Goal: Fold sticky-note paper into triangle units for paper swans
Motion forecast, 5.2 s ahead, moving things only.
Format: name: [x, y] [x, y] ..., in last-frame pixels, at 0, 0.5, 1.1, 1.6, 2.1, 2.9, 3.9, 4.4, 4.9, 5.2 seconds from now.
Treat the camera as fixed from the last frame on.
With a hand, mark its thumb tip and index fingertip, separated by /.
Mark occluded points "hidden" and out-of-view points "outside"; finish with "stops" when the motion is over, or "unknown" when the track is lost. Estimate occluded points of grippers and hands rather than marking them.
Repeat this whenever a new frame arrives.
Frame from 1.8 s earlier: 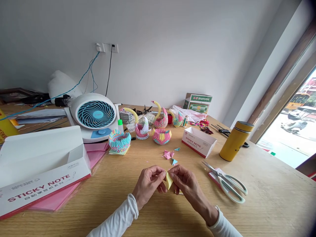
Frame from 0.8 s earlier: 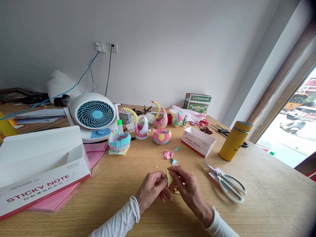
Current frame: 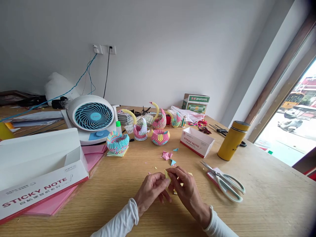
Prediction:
yellow folded paper triangle: [167, 178] [167, 179] [167, 175] [168, 176] [168, 178] [169, 174] [180, 154] stops
yellow sticky-note sheet: hidden hidden hidden hidden hidden hidden [182, 180] [183, 180] [175, 185] [173, 183]
left hand: [171, 177]/[168, 187] [170, 177]/[169, 182] [170, 177]/[169, 180] [169, 178]/[167, 180] [169, 178]/[167, 184] [164, 174]/[165, 178] [166, 180]/[168, 182] [167, 180]/[169, 183] [171, 182]/[170, 180] [168, 176]/[165, 182]
right hand: [170, 174]/[165, 174] [169, 173]/[169, 180] [170, 174]/[169, 178] [171, 178]/[170, 182] [169, 179]/[171, 186] [175, 171]/[175, 178] [181, 183]/[179, 176] [182, 168]/[182, 174] [174, 173]/[178, 182] [175, 171]/[177, 183]

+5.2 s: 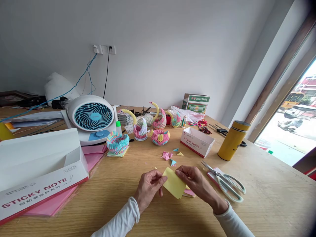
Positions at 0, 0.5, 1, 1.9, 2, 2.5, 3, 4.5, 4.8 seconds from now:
yellow sticky-note sheet: [173, 183] [165, 173] [165, 172] [170, 174] [170, 174] [169, 174] [168, 173] stops
yellow sticky-note sheet: [176, 184] [180, 175] [177, 185] stops
left hand: [168, 176]/[165, 182] [161, 168]/[160, 175] [160, 168]/[157, 172] [166, 173]/[168, 171] [165, 173]/[167, 171] [163, 171]/[163, 176] [165, 173]/[163, 174] [169, 175]/[170, 171] [169, 175]/[169, 173]
right hand: [176, 172]/[177, 183] [181, 167]/[175, 169] [184, 163]/[181, 169] [177, 170]/[175, 174] [177, 170]/[174, 173] [176, 172]/[175, 178] [175, 172]/[173, 174] [173, 172]/[170, 173] [172, 172]/[171, 172]

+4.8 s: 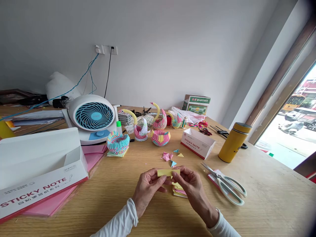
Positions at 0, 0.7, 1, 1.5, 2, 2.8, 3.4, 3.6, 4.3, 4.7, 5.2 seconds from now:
yellow sticky-note sheet: [168, 172] [169, 172] [169, 173] [168, 174] [168, 175] [168, 175] [168, 177] [167, 178] [167, 177] [181, 165] [171, 177]
left hand: [169, 177]/[169, 174] [168, 176]/[168, 174] [169, 176]/[170, 174] [169, 177]/[170, 175] [170, 178]/[172, 177] [171, 180]/[170, 177] [171, 183]/[171, 183] [172, 183]/[171, 188] [173, 180]/[171, 188] [168, 176]/[166, 182] [172, 182]/[166, 190]
right hand: [173, 174]/[172, 173] [173, 174]/[173, 173] [173, 174]/[172, 174] [172, 175]/[172, 169] [173, 174]/[173, 168] [173, 174]/[171, 170] [172, 178]/[169, 171] [171, 178]/[169, 172] [169, 178]/[169, 169] [183, 165]/[182, 157] [170, 182]/[167, 172]

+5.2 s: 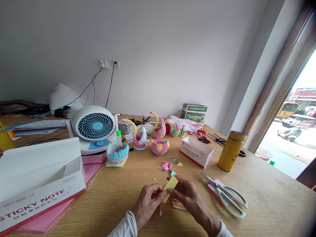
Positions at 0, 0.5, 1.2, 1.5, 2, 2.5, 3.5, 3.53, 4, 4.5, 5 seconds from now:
yellow sticky-note sheet: [170, 187] [170, 188] [183, 174] [168, 180] [162, 182] [167, 187] [169, 194] [169, 195] [168, 190] [168, 187] [168, 186]
left hand: [171, 192]/[165, 201] [171, 193]/[167, 202] [173, 196]/[169, 204] [168, 188]/[169, 193] [164, 181]/[162, 192] [168, 187]/[166, 196] [168, 187]/[167, 196] [168, 187]/[168, 196] [170, 191]/[169, 192] [167, 189]/[164, 181] [167, 187]/[166, 187]
right hand: [168, 192]/[166, 182] [182, 174]/[180, 174] [185, 171]/[185, 174] [174, 180]/[175, 182] [167, 187]/[168, 189] [167, 186]/[169, 191] [169, 188]/[169, 193] [169, 188]/[168, 193] [173, 183]/[169, 185] [171, 182]/[170, 187] [172, 182]/[171, 188]

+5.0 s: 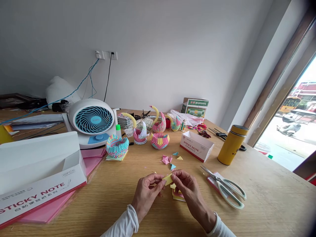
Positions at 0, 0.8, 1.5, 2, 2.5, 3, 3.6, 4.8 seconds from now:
yellow sticky-note sheet: [168, 180] [168, 187] [169, 189] [169, 187] [169, 187] [169, 188] [164, 176] [163, 176]
left hand: [167, 181]/[166, 180] [172, 185]/[169, 189] [172, 185]/[170, 193] [168, 179]/[169, 190] [168, 181]/[170, 189] [171, 186]/[171, 186] [163, 176]/[162, 184] [168, 180]/[169, 184]
right hand: [172, 176]/[171, 181] [169, 179]/[170, 186] [170, 180]/[173, 190] [170, 177]/[169, 185] [171, 176]/[167, 185] [170, 178]/[169, 185] [172, 182]/[169, 183] [170, 178]/[172, 182]

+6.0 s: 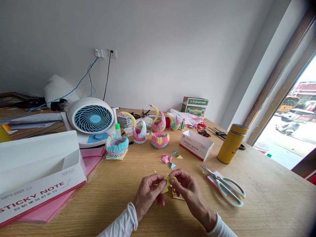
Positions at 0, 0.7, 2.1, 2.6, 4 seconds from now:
left hand: [169, 180]/[169, 186] [167, 177]/[169, 184] [169, 181]/[168, 184] [168, 180]/[168, 179] [170, 182]/[170, 185]
right hand: [171, 179]/[170, 179] [172, 184]/[165, 185] [171, 179]/[169, 183] stops

